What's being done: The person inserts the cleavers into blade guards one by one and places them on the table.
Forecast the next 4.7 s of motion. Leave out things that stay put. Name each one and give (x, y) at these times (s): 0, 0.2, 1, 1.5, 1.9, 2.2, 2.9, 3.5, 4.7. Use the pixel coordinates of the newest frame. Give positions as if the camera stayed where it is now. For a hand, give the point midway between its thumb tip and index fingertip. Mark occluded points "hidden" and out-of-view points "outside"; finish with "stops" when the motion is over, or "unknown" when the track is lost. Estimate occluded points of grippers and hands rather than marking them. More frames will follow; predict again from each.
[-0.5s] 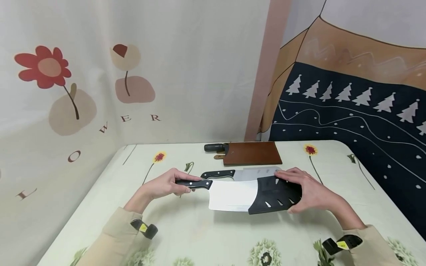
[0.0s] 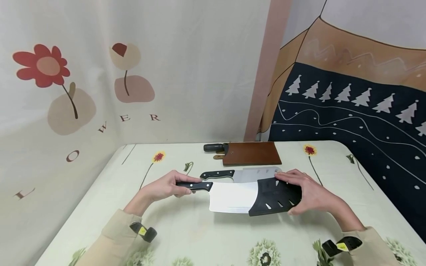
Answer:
steel cleaver with black riveted handle: (221, 194) (221, 194) (230, 196) (232, 194) (232, 194) (231, 196) (240, 193) (243, 192) (244, 204)
black slotted blade guard: (277, 197) (277, 196) (273, 196) (275, 194) (275, 194) (274, 196) (265, 197) (265, 194) (265, 207)
left hand: (190, 189) (191, 189) (200, 192) (202, 191) (202, 190) (201, 192) (210, 191) (217, 191) (213, 202)
right hand: (275, 195) (274, 195) (271, 195) (273, 194) (273, 193) (272, 195) (264, 195) (264, 193) (264, 207)

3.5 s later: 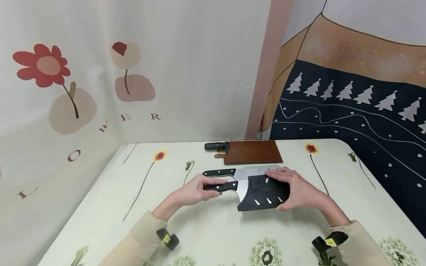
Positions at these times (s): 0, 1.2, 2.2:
steel cleaver with black riveted handle: (244, 191) (245, 203) (244, 207)
black slotted blade guard: (266, 193) (266, 206) (265, 210)
left hand: (218, 190) (214, 201) (201, 203)
right hand: (265, 192) (265, 206) (264, 210)

